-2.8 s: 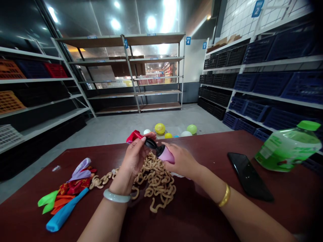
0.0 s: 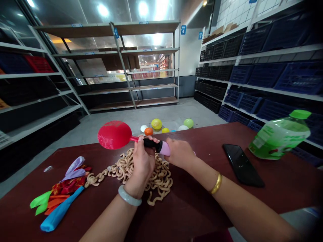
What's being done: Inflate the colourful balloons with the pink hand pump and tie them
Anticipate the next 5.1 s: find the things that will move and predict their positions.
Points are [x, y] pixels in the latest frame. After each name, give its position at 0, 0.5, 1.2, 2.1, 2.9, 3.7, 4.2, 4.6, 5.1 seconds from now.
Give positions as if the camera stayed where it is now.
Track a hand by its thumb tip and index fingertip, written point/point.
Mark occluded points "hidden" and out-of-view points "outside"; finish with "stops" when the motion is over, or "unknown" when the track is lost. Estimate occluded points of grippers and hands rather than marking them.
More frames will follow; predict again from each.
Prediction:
red Hello Kitty balloon: [115, 135] [74, 138] [103, 135] [100, 142] [106, 144] [107, 137] [79, 133] [95, 140] [78, 144]
left hand: [144, 136]/[145, 138] [113, 133]/[110, 134] [135, 135]/[134, 138] [140, 135]/[139, 139] [141, 139]/[144, 143] [139, 138]/[140, 141] [118, 132]/[118, 137] [136, 135]/[137, 139] [123, 134]/[123, 138]

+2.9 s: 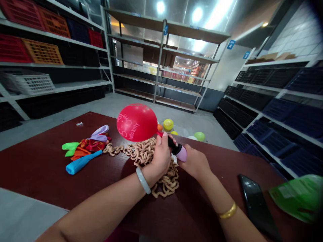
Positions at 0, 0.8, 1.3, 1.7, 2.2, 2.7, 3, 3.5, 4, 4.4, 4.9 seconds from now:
red Hello Kitty balloon: [137, 122] [140, 117] [122, 105] [133, 116] [119, 113] [139, 118] [131, 109] [122, 120] [126, 101] [121, 119] [127, 99]
pink hand pump: [181, 153] [184, 153] [185, 149] [186, 150] [186, 150] [185, 151] [183, 150] [187, 150] [184, 150] [188, 151] [183, 151]
left hand: [168, 132]/[167, 136] [165, 130]/[164, 133] [150, 117]/[147, 121] [165, 126]/[162, 130] [153, 120]/[151, 123] [170, 131]/[169, 133] [166, 127]/[164, 129] [154, 120]/[152, 122] [161, 124]/[158, 126] [152, 118]/[149, 121] [166, 126]/[163, 128]

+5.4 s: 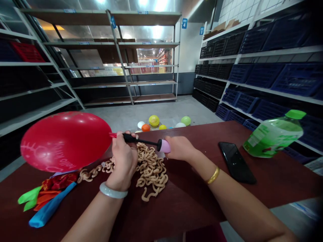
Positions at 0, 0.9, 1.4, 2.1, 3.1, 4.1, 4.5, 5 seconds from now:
red Hello Kitty balloon: [67, 141] [57, 141] [58, 117] [78, 116] [85, 119] [86, 127] [47, 132] [89, 135]
left hand: [124, 129]/[123, 134] [122, 130]/[121, 133] [125, 128]/[123, 132] [141, 134]/[141, 137] [141, 135]/[141, 138] [140, 134]/[140, 138] [109, 129]/[109, 132] [140, 133]/[140, 138]
right hand: [167, 153]/[167, 145] [165, 152]/[166, 144] [163, 150]/[166, 143] [160, 153]/[163, 145] [162, 154]/[164, 147] [161, 155]/[163, 148] [165, 155]/[167, 148] [162, 157]/[164, 148]

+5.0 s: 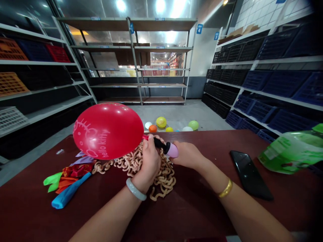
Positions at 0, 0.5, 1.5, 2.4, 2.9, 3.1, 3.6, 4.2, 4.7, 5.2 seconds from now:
red Hello Kitty balloon: [108, 130] [101, 127] [120, 106] [150, 105] [135, 112] [147, 119] [141, 110] [148, 114] [151, 103] [148, 106]
pink hand pump: [173, 150] [171, 150] [183, 166] [181, 167] stops
beige curved balloon clip: hidden hidden hidden [158, 154] [166, 139] [165, 134] [159, 138] [158, 141] [156, 140] [159, 137]
left hand: [153, 133]/[152, 137] [148, 133]/[152, 135] [142, 128]/[143, 133] [146, 133]/[142, 142] [151, 132]/[147, 140] [155, 131]/[152, 138] [156, 134]/[156, 137] [163, 139]/[161, 142] [153, 131]/[150, 137] [162, 135]/[159, 140]
right hand: [171, 159]/[173, 151] [168, 158]/[172, 148] [170, 160]/[178, 152] [159, 150]/[158, 151] [165, 132]/[164, 135] [169, 132]/[165, 130] [163, 137]/[159, 139] [160, 141]/[163, 140] [159, 140]/[161, 146] [163, 138]/[161, 140]

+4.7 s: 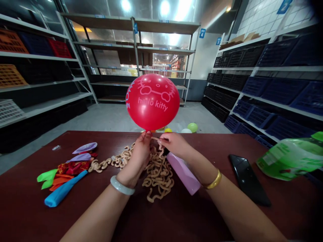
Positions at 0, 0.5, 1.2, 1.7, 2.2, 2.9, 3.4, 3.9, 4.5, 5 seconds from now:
red Hello Kitty balloon: [152, 102] [150, 105] [165, 117] [157, 109] [185, 103] [162, 108] [155, 106] [155, 106] [148, 100] [154, 107]
beige curved balloon clip: [156, 140] [160, 137] [164, 140] [155, 138] [157, 141] [155, 138] [157, 142] [159, 142] [158, 138] [159, 139]
left hand: [154, 131]/[150, 137] [162, 136]/[159, 140] [168, 143]/[164, 148] [161, 137]/[154, 144] [163, 139]/[157, 147] [158, 135]/[156, 140] [158, 134]/[159, 138] [156, 136]/[158, 138] [157, 135]/[159, 140] [158, 136]/[160, 141]
right hand: [159, 141]/[161, 146] [163, 138]/[162, 140] [160, 133]/[161, 140] unknown

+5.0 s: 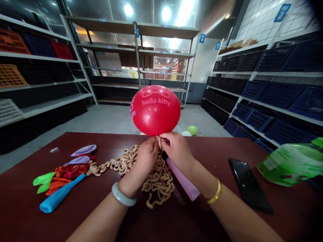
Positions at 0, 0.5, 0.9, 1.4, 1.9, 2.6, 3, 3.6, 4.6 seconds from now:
red Hello Kitty balloon: [155, 110] [149, 102] [155, 110] [150, 111] [158, 107] [147, 100] [152, 103] [150, 102] [145, 106]
right hand: [161, 139]/[158, 141] [161, 140]/[161, 141] [161, 140]/[159, 141] [161, 140]/[163, 141] [162, 140]/[162, 141] [159, 136]/[160, 137] [154, 142]/[160, 141] [158, 137]/[162, 138] [164, 132]/[165, 133]

